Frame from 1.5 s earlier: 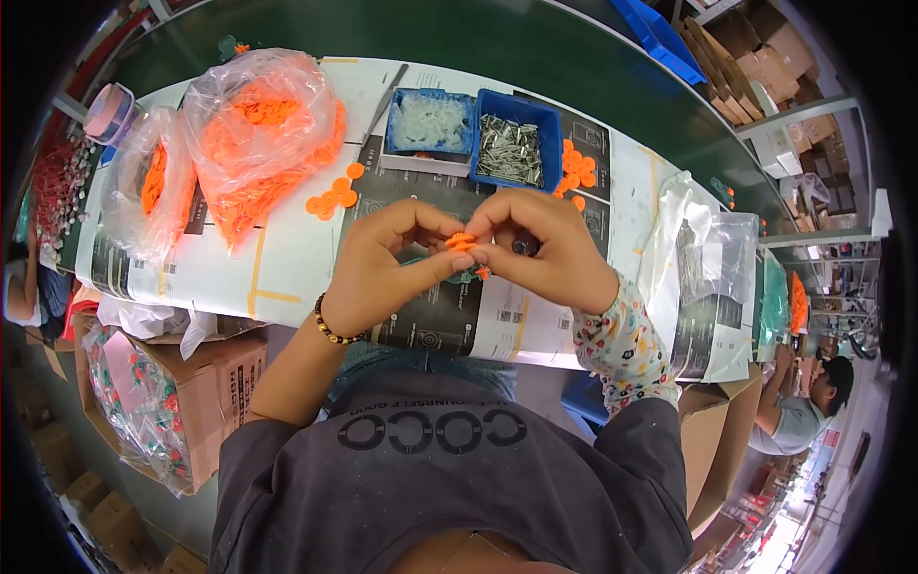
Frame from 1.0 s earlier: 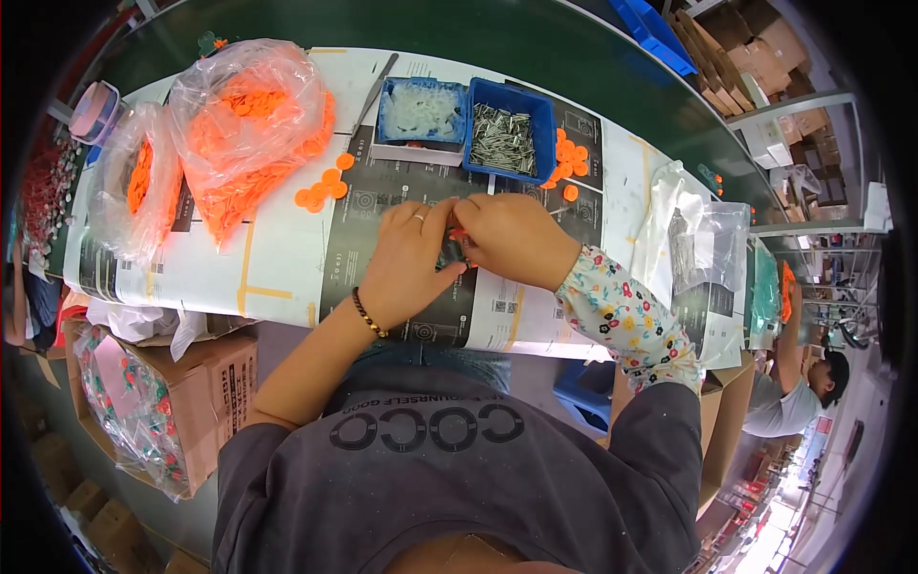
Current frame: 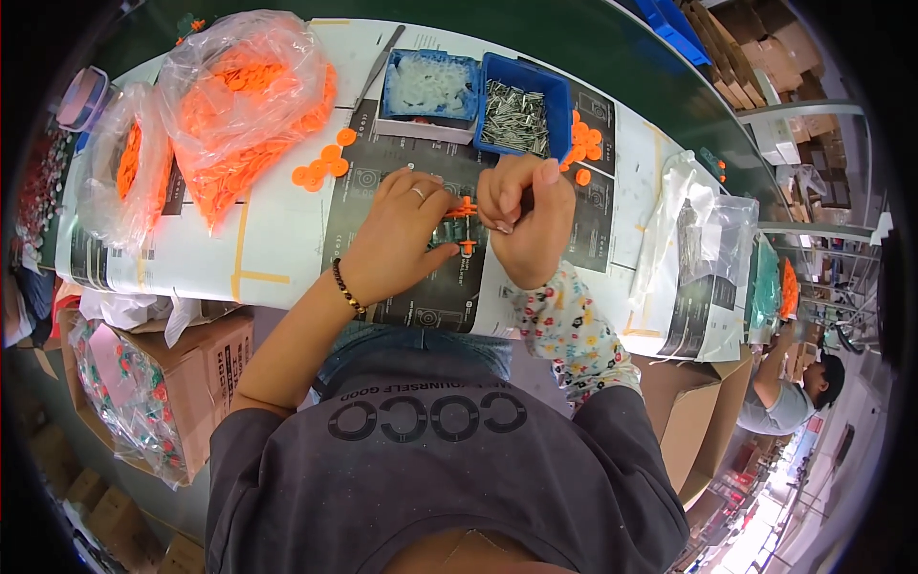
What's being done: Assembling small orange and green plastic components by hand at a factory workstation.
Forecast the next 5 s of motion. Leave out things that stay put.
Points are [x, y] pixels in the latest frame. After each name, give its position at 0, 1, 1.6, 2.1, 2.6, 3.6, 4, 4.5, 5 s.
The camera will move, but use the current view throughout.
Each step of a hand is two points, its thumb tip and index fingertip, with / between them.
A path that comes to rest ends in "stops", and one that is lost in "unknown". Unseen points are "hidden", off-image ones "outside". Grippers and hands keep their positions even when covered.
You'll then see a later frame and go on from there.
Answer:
translucent green plastic toy body: [450, 230] [459, 230] [455, 229] [458, 230] [449, 235] outside outside stops
left hand: [450, 246]/[458, 202] [450, 251]/[457, 207] [449, 250]/[456, 207] [448, 251]/[457, 205] [446, 254]/[453, 208] [439, 18]/outside [493, 197]/[514, 178] [321, 205]/[339, 199] [333, 213]/[340, 206]
right hand: [552, 157]/[512, 202] [547, 165]/[516, 207] [535, 168]/[505, 210] [551, 181]/[512, 216] [512, 194]/[481, 222] [558, 177]/[562, 197] [569, 177]/[572, 196] [587, 205]/[585, 227] [526, 273]/[540, 285]

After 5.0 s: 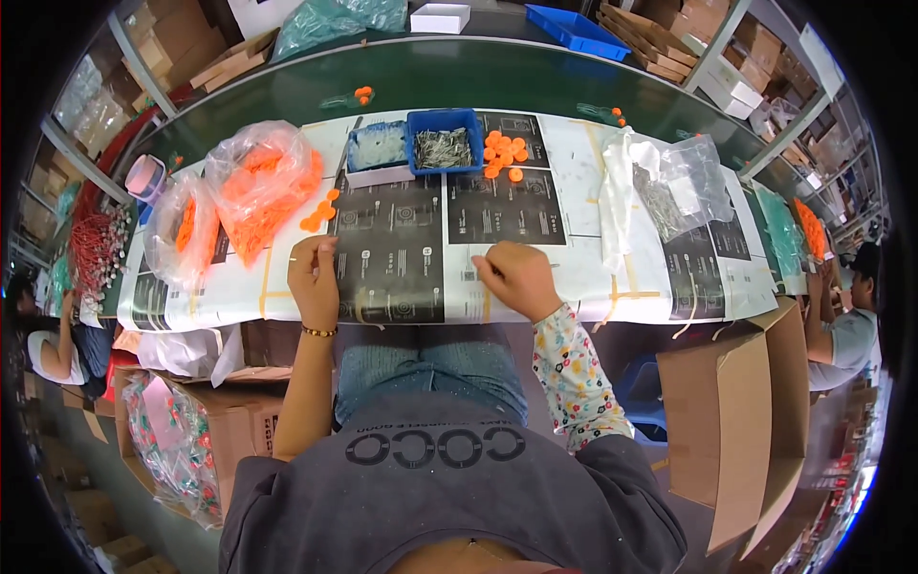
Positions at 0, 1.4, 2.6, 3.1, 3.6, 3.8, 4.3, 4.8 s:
translucent green plastic toy body: [601, 113] [601, 113] [426, 166] [402, 265] stops
orange plastic gear disc: hidden hidden hidden hidden [170, 226] [248, 207] [347, 219] [319, 194]
thin metal axle pin: hidden hidden hidden hidden hidden hidden [389, 141] [366, 151]
left hand: [323, 242]/[329, 239] [325, 251]/[325, 242] [181, 241]/[178, 243] [185, 248]/[185, 245] [162, 230]/[164, 224] [242, 209]/[244, 199] [343, 221]/[344, 211] [313, 202]/[312, 198]
right hand: [478, 256]/[497, 266] [467, 275]/[484, 275] [449, 175]/[415, 147] [434, 160]/[433, 148] [443, 161]/[446, 157] [438, 164]/[436, 162] [384, 142]/[387, 140] [371, 149]/[371, 148]

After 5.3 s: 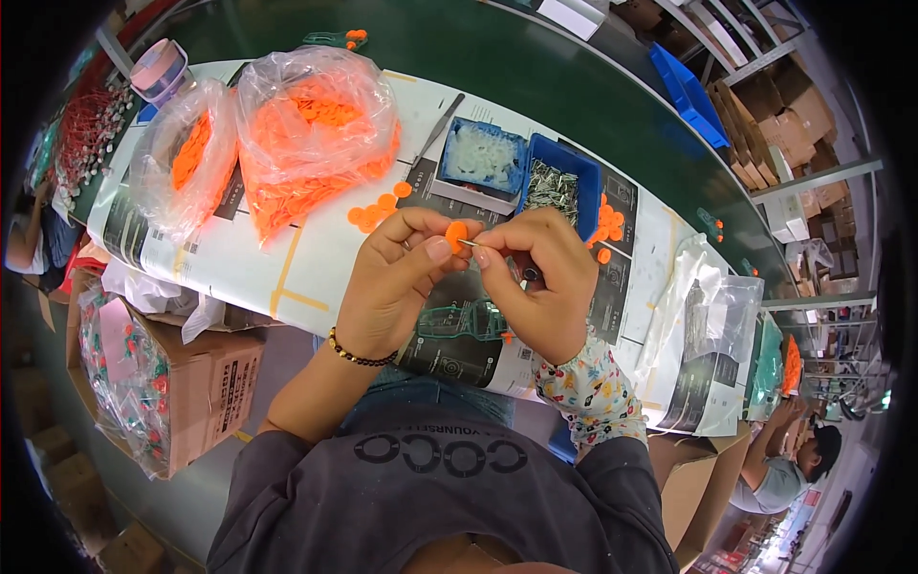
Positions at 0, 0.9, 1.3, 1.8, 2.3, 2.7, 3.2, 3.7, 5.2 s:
orange plastic gear disc: [456, 237] [519, 272] [525, 282] [534, 288] [503, 289] [489, 282] [489, 289] [500, 309] [484, 289]
orange plastic gear disc: hidden hidden hidden [313, 73] [470, 268] [476, 275] [482, 286] [499, 302] [486, 283]
thin metal axle pin: [469, 244] hidden hidden hidden [496, 288] [484, 280] [494, 292] hidden hidden
small dark hand tool: [529, 273] hidden hidden [576, 306] [551, 313] [536, 315] [534, 320] [557, 318] hidden
left hand: [441, 242]/[446, 222] [301, 104]/[293, 101] [299, 102]/[304, 96] [313, 83]/[324, 69] [471, 273]/[472, 252] [460, 270]/[469, 269] [465, 274]/[469, 270] [503, 317]/[500, 286] [467, 321]/[478, 286]
right hand: [485, 249]/[489, 242] [523, 281]/[523, 279] [530, 286]/[531, 284] [535, 287]/[537, 287] [510, 295]/[514, 290] [498, 288]/[502, 282] [494, 299]/[505, 283] [512, 315]/[515, 295] [563, 273]/[527, 304]

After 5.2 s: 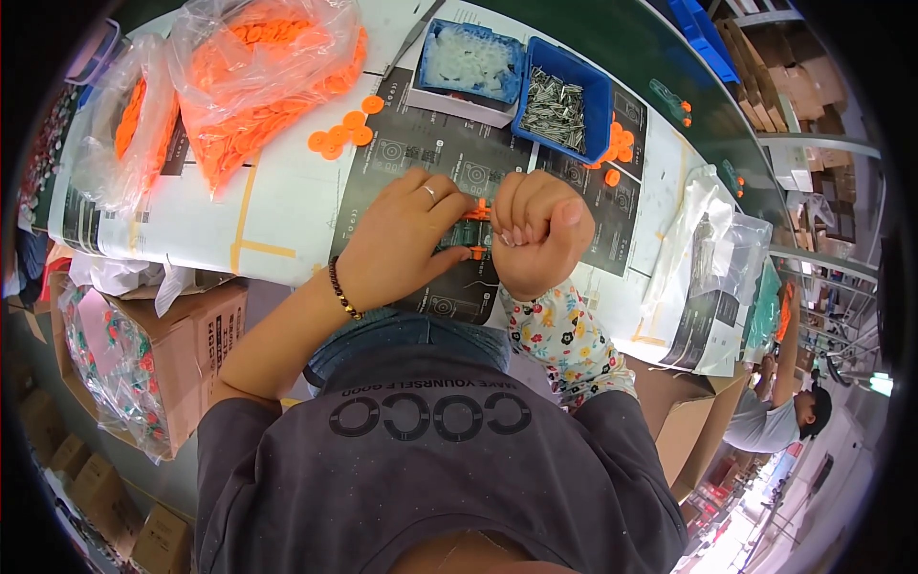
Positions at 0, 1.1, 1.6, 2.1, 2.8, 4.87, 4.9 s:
translucent green plastic toy body: [465, 234] [460, 244] outside outside stops
translucent green plastic toy body: [670, 102] [670, 102] [670, 102] [629, 43] [448, 237] stops
left hand: [458, 252]/[470, 211] [438, 246]/[465, 198] outside [95, 126]/[94, 113] [132, 144]/[131, 138] [355, 140]/[355, 120] [368, 139]/[369, 118]
right hand: [581, 201]/[533, 235] [642, 177]/[600, 213] [643, 156]/[628, 168] [628, 60]/[627, 42] [525, 107]/[530, 92] [473, 99]/[478, 97] [473, 113]/[479, 110]

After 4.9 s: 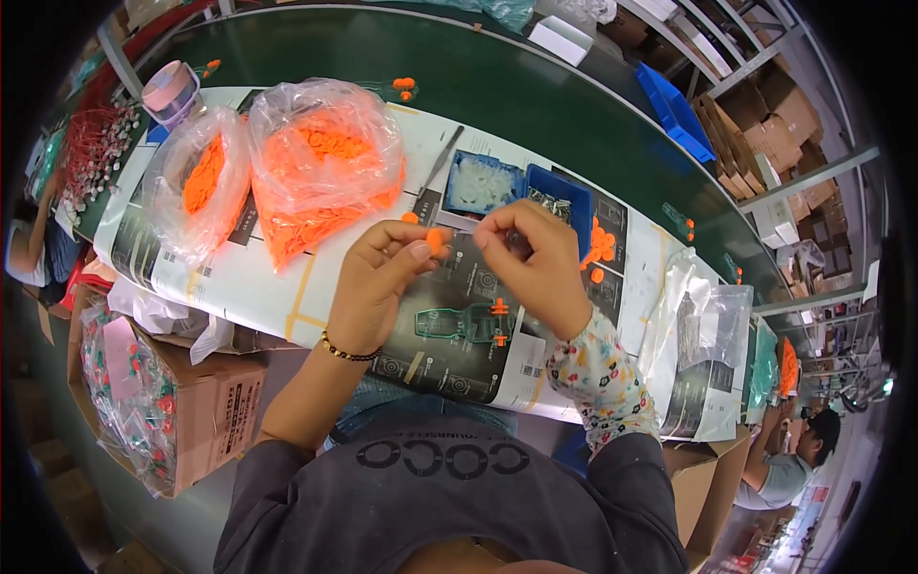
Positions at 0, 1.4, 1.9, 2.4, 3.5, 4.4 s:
orange plastic gear disc: [436, 241] [471, 298] [487, 279] [480, 278] [483, 303] hidden
orange plastic gear disc: hidden hidden [426, 210] [471, 272] [484, 296] hidden
thin metal axle pin: [472, 234] [476, 300] [492, 281] [476, 277] hidden hidden
small dark hand tool: hidden [525, 305] [537, 293] [523, 310] [524, 324] hidden
left hand: [414, 249]/[415, 233] [319, 142]/[319, 137] [407, 208]/[409, 206] [461, 283]/[454, 276] [480, 308]/[478, 274] [483, 335]/[489, 287]
right hand: [486, 234]/[490, 232] [484, 301]/[482, 297] [496, 281]/[495, 280] [486, 285]/[490, 282] [495, 305]/[501, 292] [496, 319]/[497, 305]

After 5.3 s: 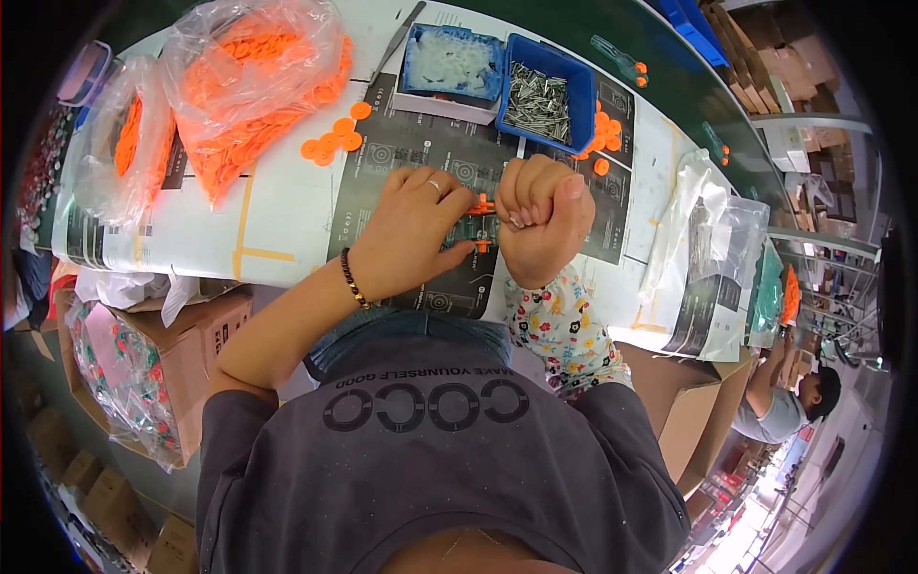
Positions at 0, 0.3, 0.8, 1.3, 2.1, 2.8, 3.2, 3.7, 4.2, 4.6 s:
translucent green plastic toy body: [469, 227] [469, 227] [468, 228] [466, 227] outside outside stops
translucent green plastic toy body: [620, 60] [620, 60] [620, 60] [620, 60] [620, 60] [527, 85] [442, 225] stops
orange plastic gear disc: hidden hidden hidden hidden hidden hidden hidden [318, 146] [360, 153] [344, 146]
left hand: [461, 241]/[472, 207] [462, 241]/[468, 204] [462, 242]/[469, 203] [462, 246]/[468, 205] outside [136, 149]/[139, 137] [120, 142]/[117, 133] [307, 144]/[311, 126] [355, 158]/[357, 137] [329, 153]/[332, 131]
right hand: [586, 171]/[544, 219] [581, 167]/[533, 213] [609, 193]/[540, 216] [575, 194]/[522, 225] [621, 111]/[616, 114] [504, 106]/[503, 69] [513, 123]/[514, 100] [515, 106]/[520, 103] [497, 56]/[501, 57] [461, 52]/[473, 50]

